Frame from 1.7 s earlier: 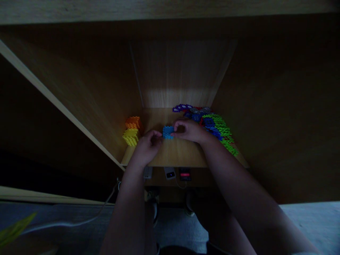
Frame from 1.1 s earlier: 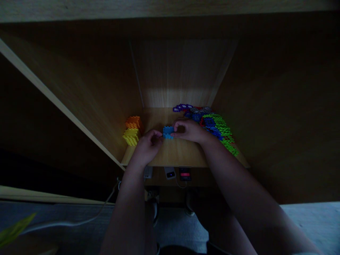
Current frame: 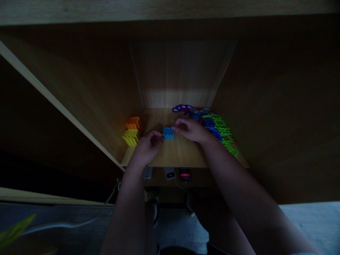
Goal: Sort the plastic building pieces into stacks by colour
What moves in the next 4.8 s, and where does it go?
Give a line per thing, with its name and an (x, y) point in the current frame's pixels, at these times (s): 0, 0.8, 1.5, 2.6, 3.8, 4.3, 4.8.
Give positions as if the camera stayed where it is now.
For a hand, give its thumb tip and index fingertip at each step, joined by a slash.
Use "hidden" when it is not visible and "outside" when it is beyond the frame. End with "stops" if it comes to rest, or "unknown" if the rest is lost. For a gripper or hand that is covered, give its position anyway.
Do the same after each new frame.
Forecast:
dark blue square piece: hidden hidden hidden (195, 137) (190, 139) (188, 142) (188, 143)
left hand: (161, 140)/(162, 138) (160, 140)/(162, 138) (169, 146)/(156, 154) stops
right hand: (172, 128)/(176, 129) (184, 112)/(184, 121) (170, 145)/(171, 128) (195, 127)/(197, 127) (193, 133)/(195, 130) (190, 135)/(194, 130) (198, 132)/(196, 129)

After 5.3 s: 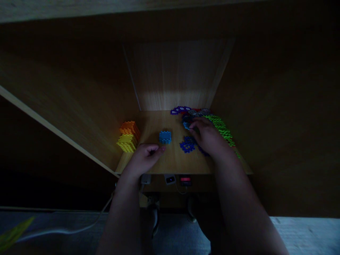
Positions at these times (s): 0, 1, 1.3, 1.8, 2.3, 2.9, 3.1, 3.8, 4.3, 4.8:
light blue square piece: (188, 125) (157, 139) (158, 140) (167, 133) (166, 135) stops
left hand: (165, 149)/(152, 159) (156, 139)/(156, 148) (156, 139)/(156, 149) (157, 139)/(158, 140) (158, 141)/(159, 140) (158, 142)/(160, 141) (157, 142)/(160, 141) (158, 142)/(161, 142) (158, 142)/(161, 142) (157, 142)/(158, 145)
right hand: (192, 130)/(189, 129) (163, 147)/(163, 145) (163, 149)/(167, 146) (171, 139)/(175, 136) (171, 140)/(173, 138) (170, 139)/(172, 137) (170, 140)/(172, 137) (170, 140)/(172, 137) (170, 141)/(172, 137) (176, 134)/(177, 135)

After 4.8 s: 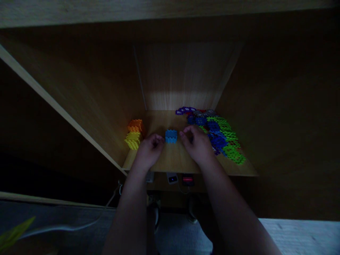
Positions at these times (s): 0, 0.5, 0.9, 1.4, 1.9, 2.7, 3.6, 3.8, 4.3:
stack of light blue square pieces: (171, 137) (171, 137) (170, 136) (163, 134) (154, 127) stops
left hand: (163, 141)/(163, 143) (171, 152)/(158, 160) (173, 156)/(160, 164) (178, 164)/(163, 173) (178, 162)/(164, 173) (178, 161)/(164, 171) stops
right hand: (182, 133)/(183, 134) (177, 145)/(180, 140) (175, 143)/(178, 136) (168, 140)/(172, 131) (159, 132)/(161, 123) (155, 132)/(156, 125) (154, 131)/(156, 125) (154, 131)/(156, 125) (157, 131)/(159, 124)

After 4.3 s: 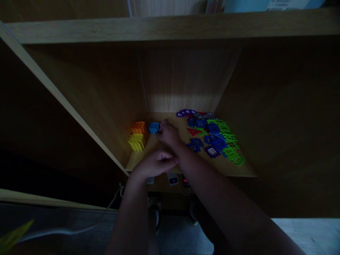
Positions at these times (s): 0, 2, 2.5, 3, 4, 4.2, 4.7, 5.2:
dark blue square piece: (218, 144) (220, 141) (211, 139) (184, 146) (180, 153) (178, 151) (178, 151) (180, 153)
dark blue square piece: (194, 147) (194, 147) (194, 147) (193, 147) (190, 148) (189, 152) (190, 152) (193, 153)
navy square piece: (196, 141) (196, 141) (196, 141) (195, 141) (193, 141) (189, 140) stops
right hand: (159, 133)/(160, 126) (217, 142)/(221, 135) (214, 135)/(217, 128) (192, 144)/(188, 138) (195, 155)/(191, 155) (199, 152)/(193, 154) (193, 159)/(193, 154) (198, 159)/(197, 152)

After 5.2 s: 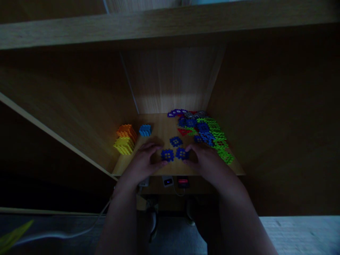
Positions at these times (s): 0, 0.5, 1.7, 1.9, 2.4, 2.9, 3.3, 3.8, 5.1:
dark blue square piece: (182, 154) (183, 153) (168, 154) stops
dark blue square piece: (200, 140) (200, 140) (200, 140) (200, 140) (200, 140) (200, 140) (194, 138) (187, 141) (173, 148)
left hand: (167, 162)/(164, 149) (164, 161)/(163, 155) (160, 160)/(162, 159) stops
right hand: (187, 160)/(186, 153) (189, 158)/(187, 152) (174, 160)/(174, 155) (174, 160)/(173, 154) (175, 160)/(174, 153) (174, 154)/(176, 150) (187, 147)/(188, 143) (187, 147)/(186, 145) (178, 153)/(180, 145)

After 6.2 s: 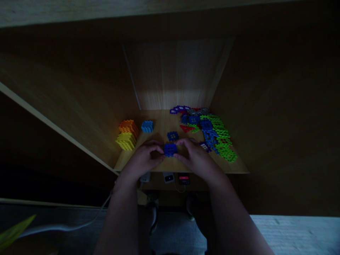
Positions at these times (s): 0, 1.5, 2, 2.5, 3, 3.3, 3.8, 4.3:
dark blue square piece: (206, 125) (207, 126) (202, 128) (197, 129) (171, 134) (161, 139) (162, 146) (165, 148)
left hand: (164, 156)/(165, 156) (163, 156)/(164, 156) (164, 156)/(164, 156) (164, 155)/(164, 156) (161, 145)/(159, 144) (157, 143)/(157, 143) (159, 141)/(161, 140) (161, 144)/(163, 143)
right hand: (176, 154)/(177, 147) (203, 129)/(209, 120) (210, 127)/(213, 121) (200, 134)/(200, 132) (173, 144)/(177, 141) (164, 148)/(164, 147) (170, 155)/(170, 152) (171, 157)/(174, 155)

